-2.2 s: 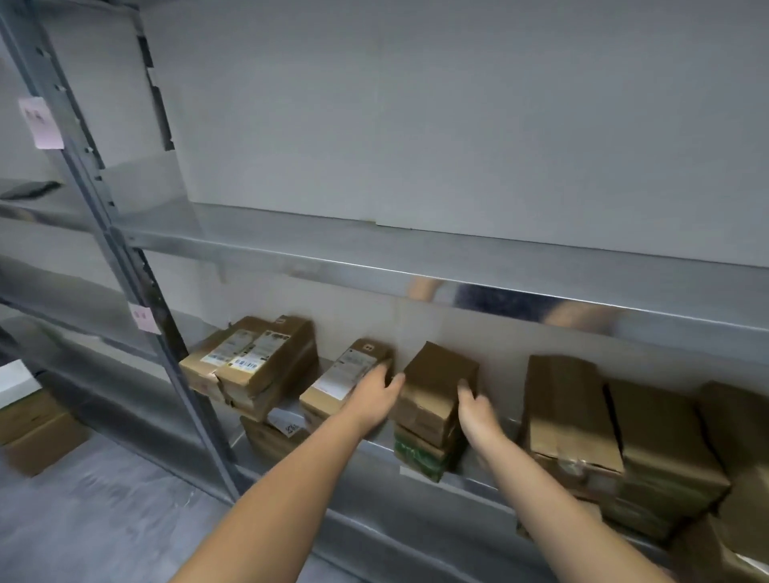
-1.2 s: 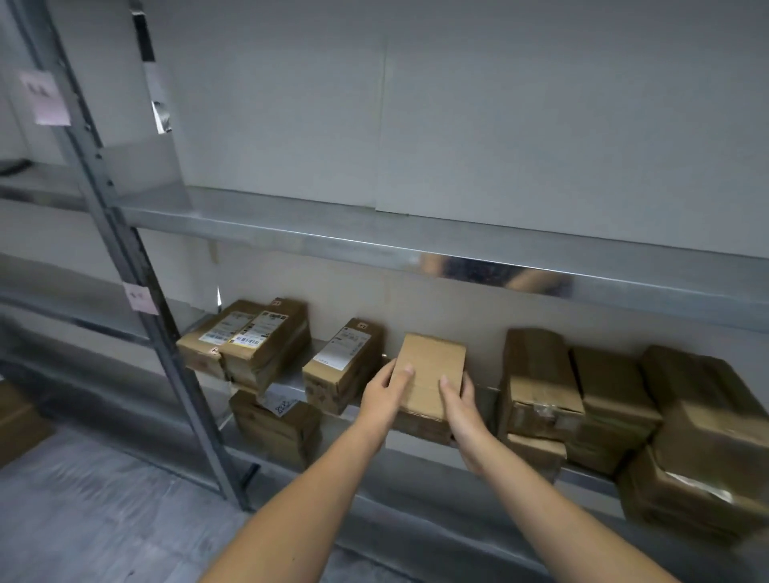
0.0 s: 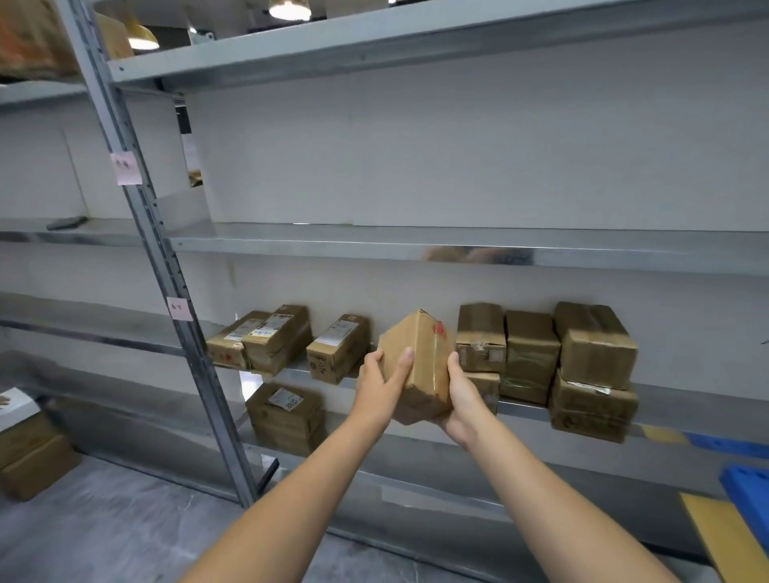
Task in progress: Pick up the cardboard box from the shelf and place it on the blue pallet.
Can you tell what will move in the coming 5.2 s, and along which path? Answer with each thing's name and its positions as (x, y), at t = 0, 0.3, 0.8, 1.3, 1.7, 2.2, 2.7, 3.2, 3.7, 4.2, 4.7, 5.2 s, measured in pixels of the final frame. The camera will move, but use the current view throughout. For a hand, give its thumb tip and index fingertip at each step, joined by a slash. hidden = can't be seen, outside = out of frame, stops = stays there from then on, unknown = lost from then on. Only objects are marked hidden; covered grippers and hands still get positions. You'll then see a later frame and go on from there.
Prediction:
small cardboard box with yellow-marked label: (417, 367) (415, 356) (407, 347) (418, 378) (504, 437) outside outside outside outside outside outside outside
left hand: (411, 350)/(387, 349) (414, 346)/(396, 344) (378, 341)/(374, 329) (398, 364)/(405, 359) (473, 408)/(480, 401) outside outside outside outside outside outside outside
right hand: (452, 353)/(427, 367) (452, 345)/(431, 342) (414, 342)/(421, 344) (446, 366)/(448, 348) (545, 432)/(549, 408) outside outside outside outside outside outside outside

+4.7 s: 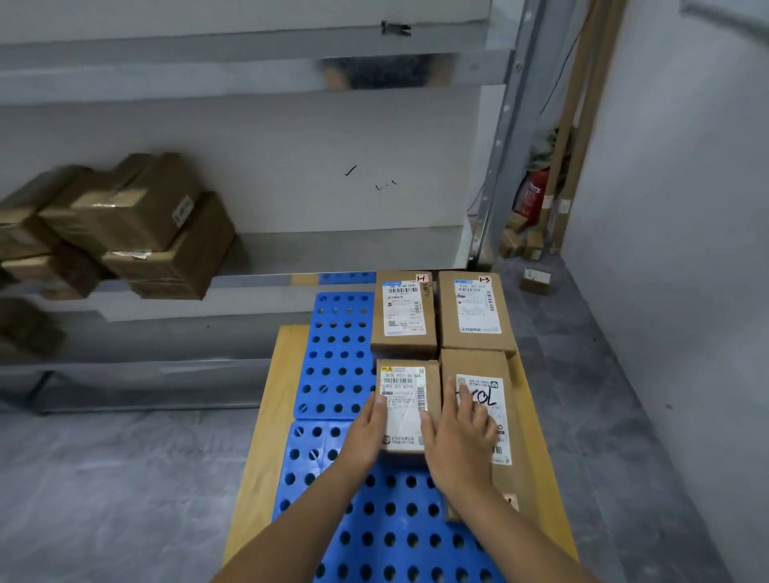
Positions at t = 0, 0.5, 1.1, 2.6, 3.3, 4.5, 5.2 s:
long cardboard box with shiny tape: (30, 214) (30, 214) (30, 214) (30, 214) outside outside outside
left hand: (382, 395)/(393, 395) (292, 391)/(285, 373) outside outside outside outside outside
right hand: (426, 409)/(453, 377) (335, 377)/(338, 352) outside outside/(32, 192) outside/(27, 209) outside outside

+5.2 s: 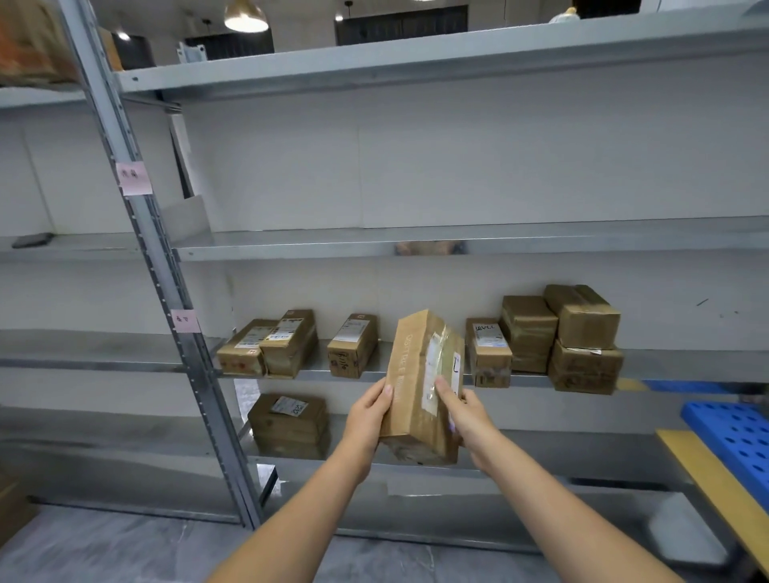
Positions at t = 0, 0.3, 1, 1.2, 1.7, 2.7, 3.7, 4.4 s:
long cardboard box with shiny tape: (424, 387) (430, 395) (454, 389) (455, 384) (514, 406) outside outside outside
left hand: (393, 386)/(403, 377) (395, 392)/(402, 373) (433, 371)/(441, 361) (436, 369)/(445, 360) (492, 390)/(507, 379) outside outside outside
right hand: (437, 375)/(441, 389) (450, 379)/(450, 378) (486, 378)/(487, 365) (489, 374)/(490, 361) (554, 404)/(559, 386) outside outside outside

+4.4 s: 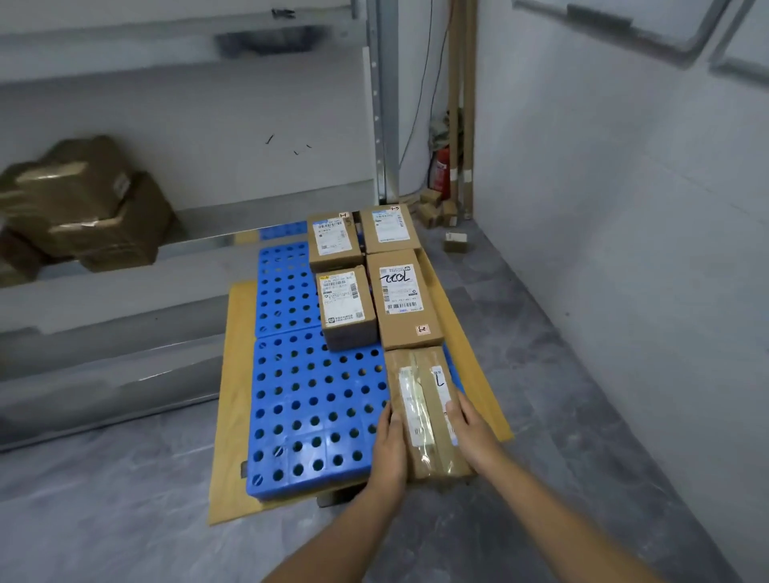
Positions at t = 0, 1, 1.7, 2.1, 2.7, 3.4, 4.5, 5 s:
creased small cardboard box: (18, 195) (18, 195) (18, 195) (18, 195) (18, 195) (41, 193) outside outside
left hand: (396, 409)/(393, 399) (199, 325)/(192, 307) outside outside outside (4, 182)/(26, 187) outside outside
right hand: (447, 399)/(444, 387) (236, 294)/(258, 275) outside outside outside/(2, 161) (41, 175)/(67, 180) outside outside

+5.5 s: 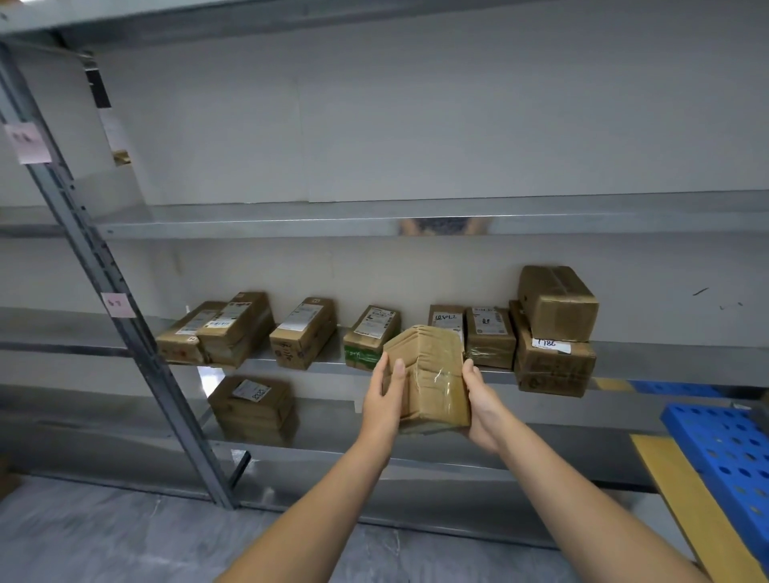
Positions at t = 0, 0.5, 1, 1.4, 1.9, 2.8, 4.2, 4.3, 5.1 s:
creased small cardboard box: (427, 379) (437, 376) (442, 384) (512, 410) outside outside outside outside outside
left hand: (406, 361)/(390, 351) (434, 370)/(430, 362) (406, 376)/(408, 361) (481, 391)/(478, 382) (721, 568)/(699, 537) outside outside outside (732, 436)/(671, 387)
right hand: (465, 359)/(449, 361) (465, 346)/(435, 380) (463, 372)/(466, 385) (540, 409)/(541, 401) outside outside outside outside (745, 410)/(719, 372)

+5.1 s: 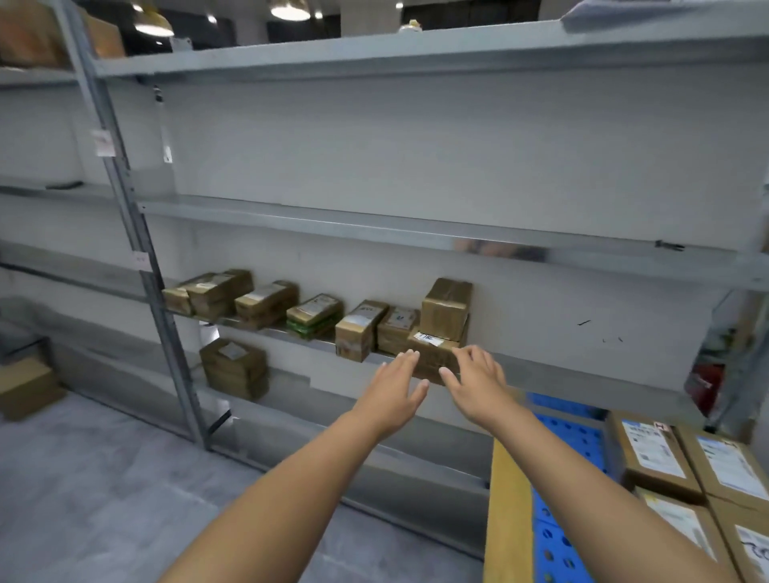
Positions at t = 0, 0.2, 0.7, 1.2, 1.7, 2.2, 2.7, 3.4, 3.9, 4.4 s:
taped cardboard box with handwritten number: (446, 308) (446, 308) (446, 308) (447, 309) (444, 308) (405, 328) (380, 354) (431, 384) (550, 426) (591, 442)
left hand: (426, 378)/(415, 348) (403, 362)/(396, 337) (413, 328)/(410, 317) (429, 284)/(423, 295) (428, 289)/(424, 300) (374, 310)/(382, 303) (358, 326)/(373, 338) (407, 365)/(410, 349) (531, 401)/(521, 403) (569, 415)/(583, 428)
right hand: (443, 365)/(454, 345) (434, 368)/(448, 352) (460, 323)/(472, 323) (471, 296)/(472, 305) (471, 292)/(452, 304) (422, 308)/(421, 329) (404, 348)/(405, 346) (441, 375)/(455, 380) (586, 420)/(577, 408) (621, 442)/(627, 435)

